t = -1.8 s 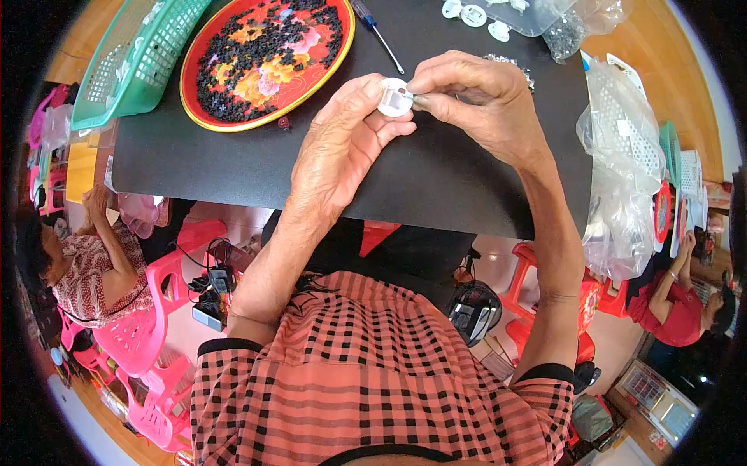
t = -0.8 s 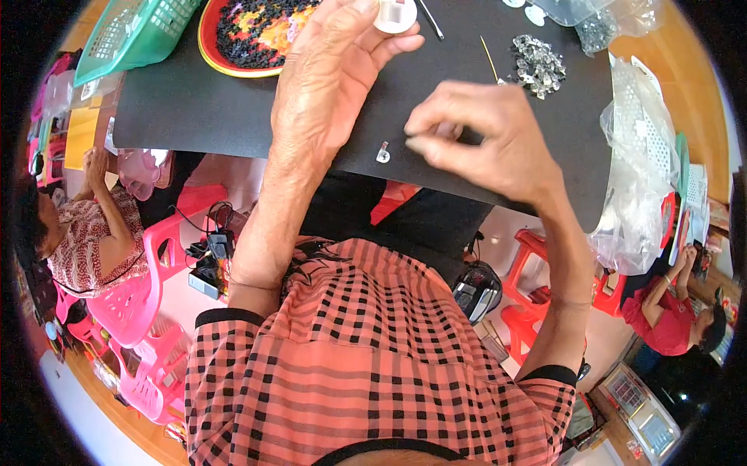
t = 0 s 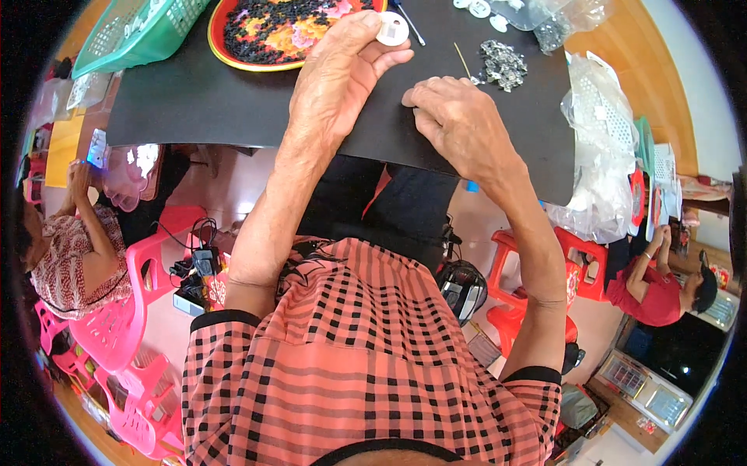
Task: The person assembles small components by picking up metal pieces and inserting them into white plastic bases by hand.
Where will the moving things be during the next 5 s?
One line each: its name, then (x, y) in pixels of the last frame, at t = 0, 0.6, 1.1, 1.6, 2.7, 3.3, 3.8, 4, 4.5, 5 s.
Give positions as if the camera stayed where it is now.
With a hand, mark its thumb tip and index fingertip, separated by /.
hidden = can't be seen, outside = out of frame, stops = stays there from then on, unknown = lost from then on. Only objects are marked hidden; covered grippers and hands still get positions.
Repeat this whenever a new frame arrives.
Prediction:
white round plastic base: (392, 29) (417, 57) (418, 67) (421, 71) (417, 70) (421, 77) (422, 78) (421, 77) (429, 75) (418, 72)
small metal contact piece: (404, 107) (437, 59) (427, 69) (417, 80) hidden hidden hidden hidden hidden hidden
left hand: (364, 22)/(382, 18) (394, 45)/(410, 46) (400, 50)/(416, 55) (398, 46)/(418, 63) (398, 50)/(420, 60) (408, 53)/(426, 67) (409, 55)/(424, 66) (403, 53)/(418, 63) (407, 52)/(430, 62) (402, 50)/(421, 62)
right hand: (420, 114)/(421, 109) (446, 72)/(446, 61) (428, 76)/(426, 65) (433, 79)/(426, 52) (433, 83)/(434, 63) (441, 86)/(435, 71) (434, 90)/(436, 70) (432, 90)/(432, 71) (456, 78)/(450, 64) (443, 81)/(444, 66)

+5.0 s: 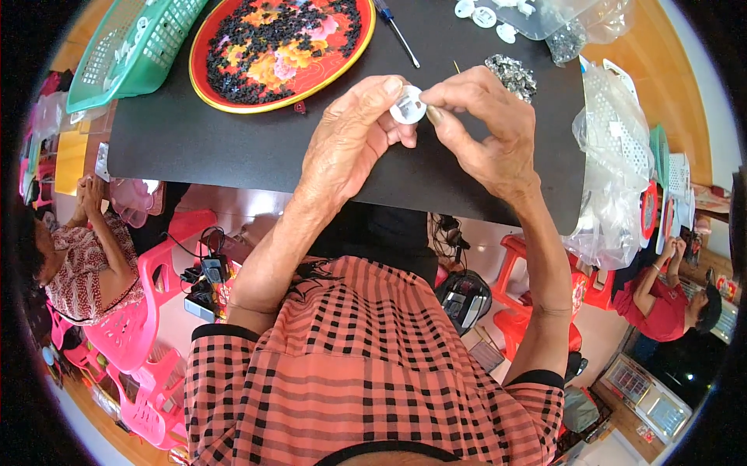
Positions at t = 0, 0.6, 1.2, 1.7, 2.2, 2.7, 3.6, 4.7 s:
white round plastic base: (407, 105) (409, 110) (397, 122) (405, 131) (411, 136) (411, 136) (413, 139) hidden
left hand: (387, 82)/(411, 92) (399, 89)/(414, 92) (380, 98)/(403, 105) (396, 112)/(415, 124) (404, 118)/(420, 127) stops
right hand: (437, 113)/(435, 99) (427, 122)/(421, 106) (409, 79)/(405, 69) (304, 41)/(300, 35) (294, 65)/(298, 56) (304, 59)/(305, 49) (329, 41)/(319, 34) (305, 46)/(303, 46)

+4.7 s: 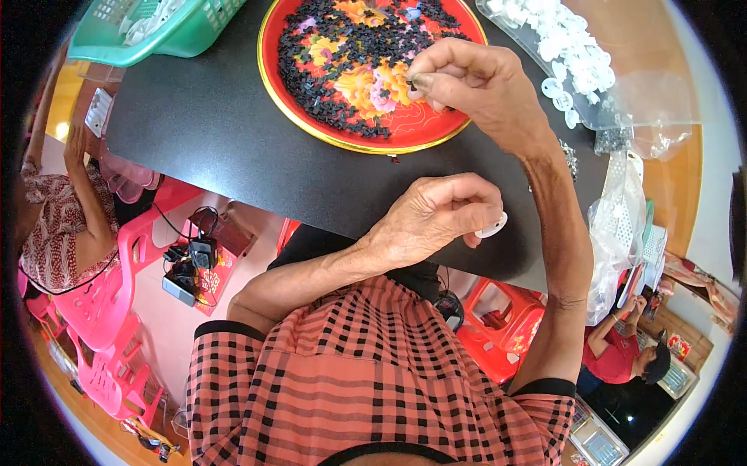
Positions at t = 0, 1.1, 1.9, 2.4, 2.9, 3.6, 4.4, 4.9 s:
white round plastic base: hidden (489, 219) (480, 208) (479, 205) (481, 207) (479, 203) (489, 179) (500, 173)
small black plastic piece: (413, 86) (452, 90) (516, 142) (518, 148) (515, 149) (502, 158) (496, 175) (496, 159)
right hand: (422, 82)/(413, 77) (461, 91)/(447, 83) (518, 152)/(513, 140) (520, 155)/(519, 146) (519, 157)/(515, 143) (502, 169)/(505, 159) (505, 182)/(500, 175) (502, 166)/(501, 158)

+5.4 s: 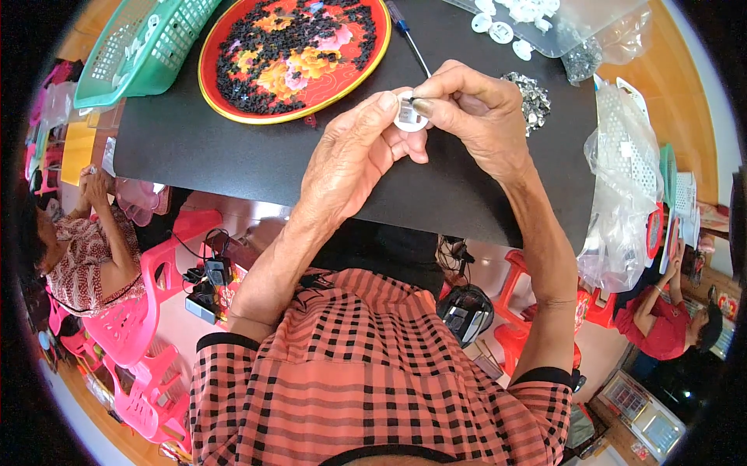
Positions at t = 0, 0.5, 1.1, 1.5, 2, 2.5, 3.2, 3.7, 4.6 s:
white round plastic base: (410, 113) (409, 115) (404, 116) (398, 115) (399, 120) (399, 123) (398, 125) (401, 131) (391, 116)
small black plastic piece: (412, 101) (408, 105) (403, 103) (399, 103) (400, 109) (400, 113) (400, 119) (405, 125) (395, 110)
left hand: (384, 97)/(423, 102) (383, 97)/(423, 101) (382, 96)/(415, 98) (376, 92)/(409, 111) (380, 96)/(412, 116) (375, 98)/(410, 113) (379, 96)/(406, 117) (385, 101)/(410, 123) (367, 91)/(402, 106)
right hand: (422, 108)/(417, 100) (420, 109)/(417, 102) (414, 109)/(415, 105) (411, 110)/(408, 97) (418, 122)/(410, 104) (413, 130)/(405, 108) (404, 149)/(413, 112) (404, 157)/(415, 119) (409, 137)/(405, 110)

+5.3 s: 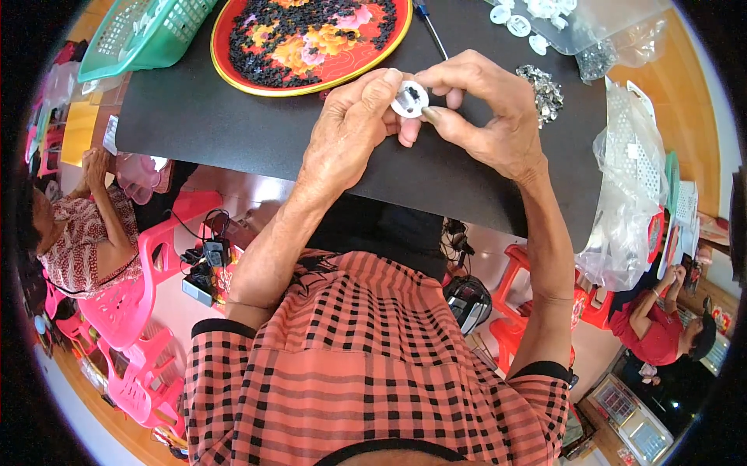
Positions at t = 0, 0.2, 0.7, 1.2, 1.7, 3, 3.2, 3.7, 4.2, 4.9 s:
white round plastic base: (518, 26) (518, 26) (518, 26) (518, 26) (518, 26) (494, 42) (470, 63) (439, 88) (437, 96) (428, 102)
small black plastic piece: (413, 93) (410, 90) (401, 82) (416, 87) hidden hidden hidden hidden hidden hidden
left hand: (389, 72)/(422, 90) (388, 73)/(420, 88) (379, 70)/(410, 70) (396, 76)/(412, 63) outside (435, 118)/(447, 110) (427, 94)/(438, 79) (416, 80)/(436, 76) (415, 81)/(442, 80) (404, 83)/(429, 80)
right hand: (433, 109)/(425, 86) (425, 114)/(417, 87) (420, 117)/(411, 73) (410, 114)/(410, 66) (423, 104)/(425, 58) (507, 43)/(509, 38) (479, 62)/(477, 59) (457, 76)/(449, 71) (451, 90)/(454, 91) (442, 94)/(446, 96)

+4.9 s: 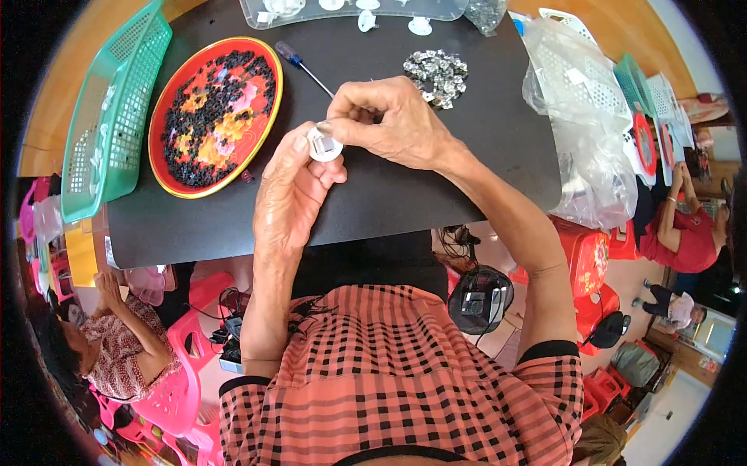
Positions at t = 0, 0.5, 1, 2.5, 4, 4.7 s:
left hand: (292, 141)/(317, 124) (299, 139)/(329, 127) (301, 138)/(330, 127) (301, 137)/(329, 126) (317, 149)/(322, 132) (296, 139)/(324, 129)
right hand: (328, 133)/(338, 130) (436, 71)/(435, 63) (417, 96)/(413, 85) (351, 144)/(343, 133) (343, 146)/(348, 138) (346, 154)/(345, 149)

